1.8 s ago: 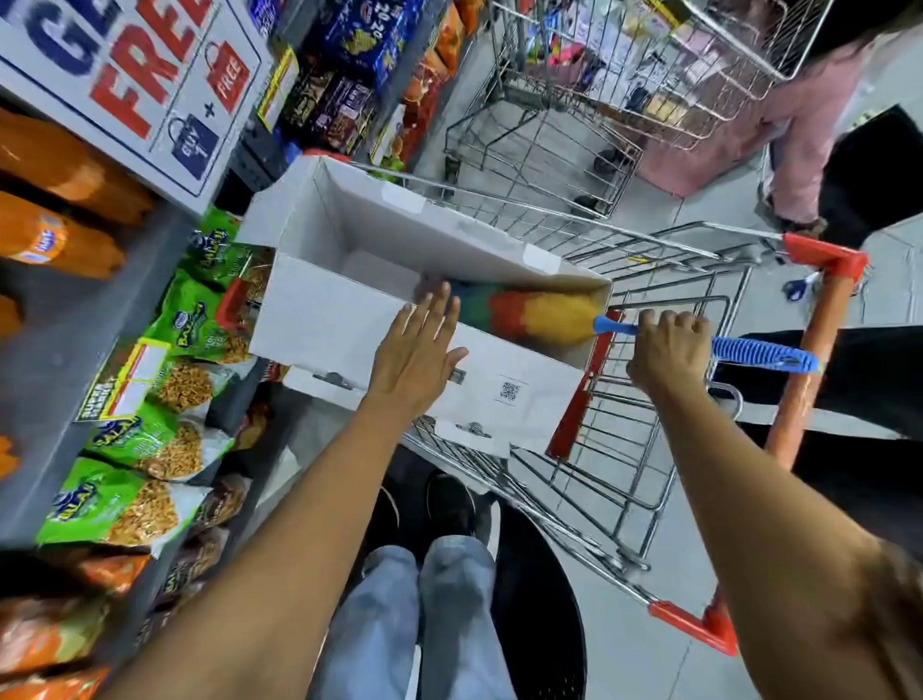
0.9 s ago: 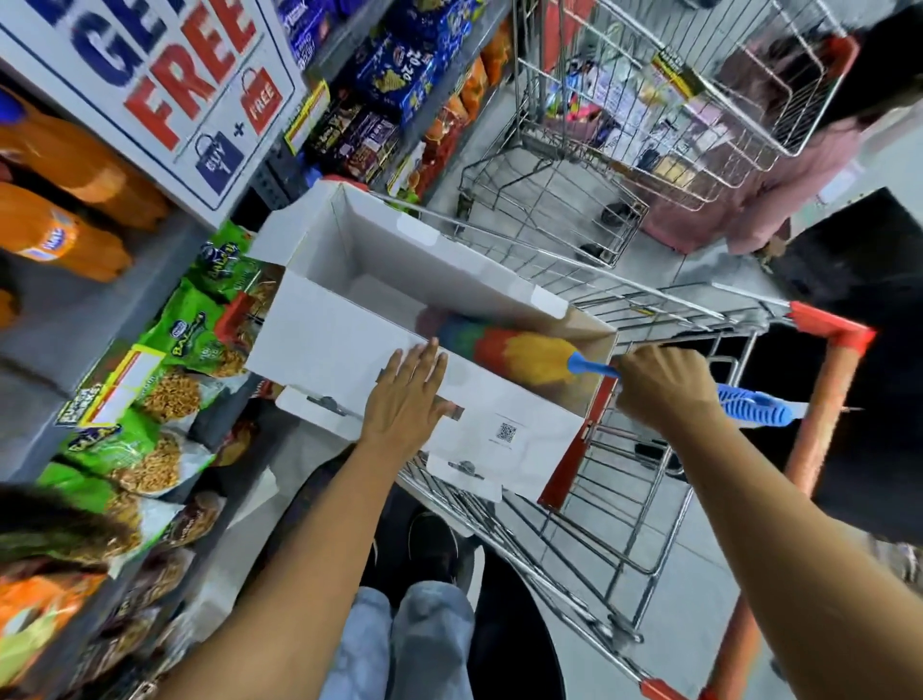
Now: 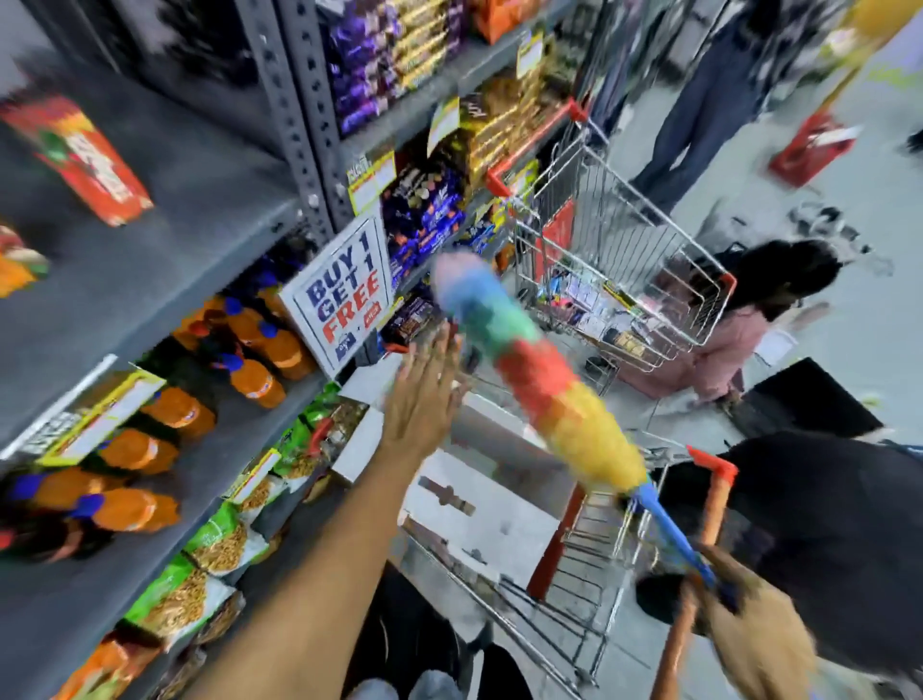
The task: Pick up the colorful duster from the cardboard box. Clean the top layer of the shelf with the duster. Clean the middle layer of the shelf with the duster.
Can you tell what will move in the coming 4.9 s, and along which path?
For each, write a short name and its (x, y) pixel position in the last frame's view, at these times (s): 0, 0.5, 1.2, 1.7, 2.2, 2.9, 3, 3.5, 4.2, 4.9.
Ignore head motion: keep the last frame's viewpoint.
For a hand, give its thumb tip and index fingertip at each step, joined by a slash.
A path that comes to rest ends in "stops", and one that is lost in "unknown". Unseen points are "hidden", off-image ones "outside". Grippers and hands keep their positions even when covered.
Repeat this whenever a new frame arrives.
rainbow feather duster with blue handle: (591, 437) (604, 212) hidden hidden hidden hidden hidden hidden hidden hidden
left hand: (465, 382)/(450, 344) (434, 311)/(406, 259) unknown
right hand: (679, 576)/(663, 534) (626, 398)/(637, 369) outside unknown

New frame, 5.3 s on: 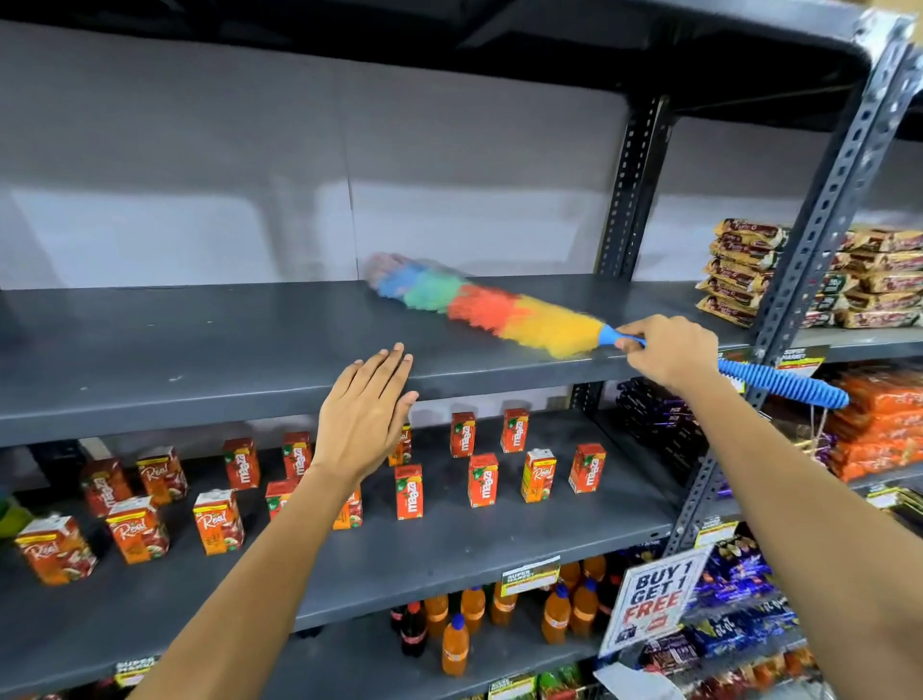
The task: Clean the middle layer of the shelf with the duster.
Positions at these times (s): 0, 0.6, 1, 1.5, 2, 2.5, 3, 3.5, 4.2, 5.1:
rainbow feather duster with blue handle: (555, 329) (480, 337) (577, 315) (609, 318) (598, 303) (632, 319) (452, 310) (451, 329) (527, 303) (606, 282)
left hand: (408, 387)/(397, 365) (493, 374)/(470, 370) (489, 371)/(473, 360) (493, 369)/(476, 359) (504, 371)/(490, 358) (501, 372)/(493, 342) (433, 356)/(428, 338) (382, 360)/(377, 348) (401, 348)/(387, 349) (415, 341)/(388, 349)
right hand: (627, 339)/(617, 327) (560, 343)/(532, 323) (651, 322)/(628, 303) (694, 318)/(663, 304) (652, 321)/(642, 293) (669, 333)/(686, 333) (506, 311)/(488, 300) (501, 328)/(491, 320) (581, 310)/(564, 295) (669, 285)/(659, 270)

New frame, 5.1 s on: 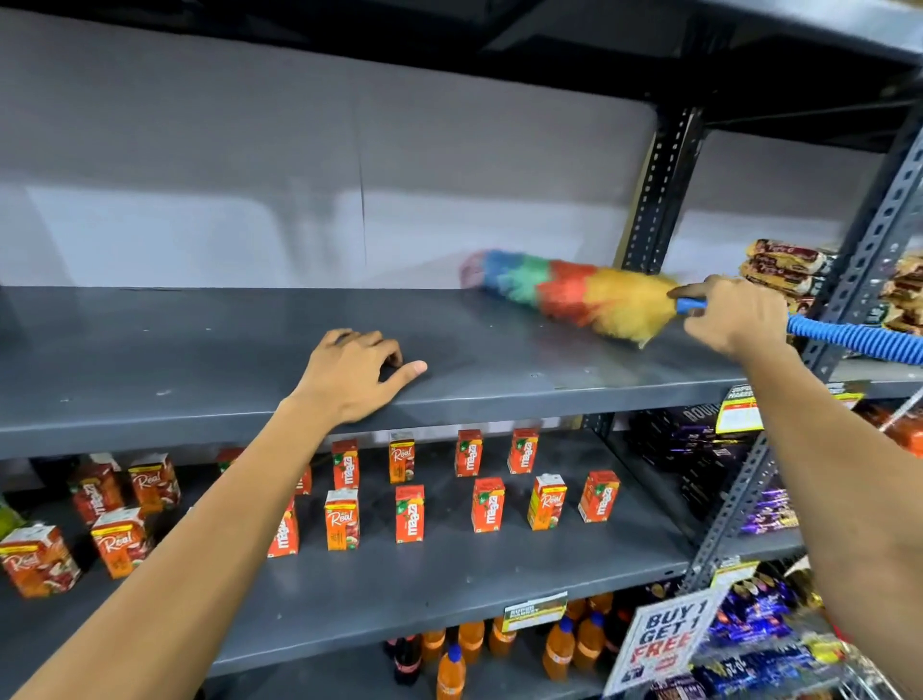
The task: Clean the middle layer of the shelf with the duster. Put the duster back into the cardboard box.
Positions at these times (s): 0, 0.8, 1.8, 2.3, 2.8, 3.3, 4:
rainbow feather duster with blue handle: (630, 305) (652, 312) (497, 298) (649, 390) (819, 621) outside outside
left hand: (422, 362)/(392, 367) (475, 380)/(463, 374) (462, 371)/(455, 348) (607, 449)/(599, 401) (728, 632)/(714, 570) outside/(719, 699) outside
right hand: (700, 312)/(688, 295) (704, 336)/(709, 317) (549, 339)/(538, 302) (694, 489)/(697, 433) outside outside outside

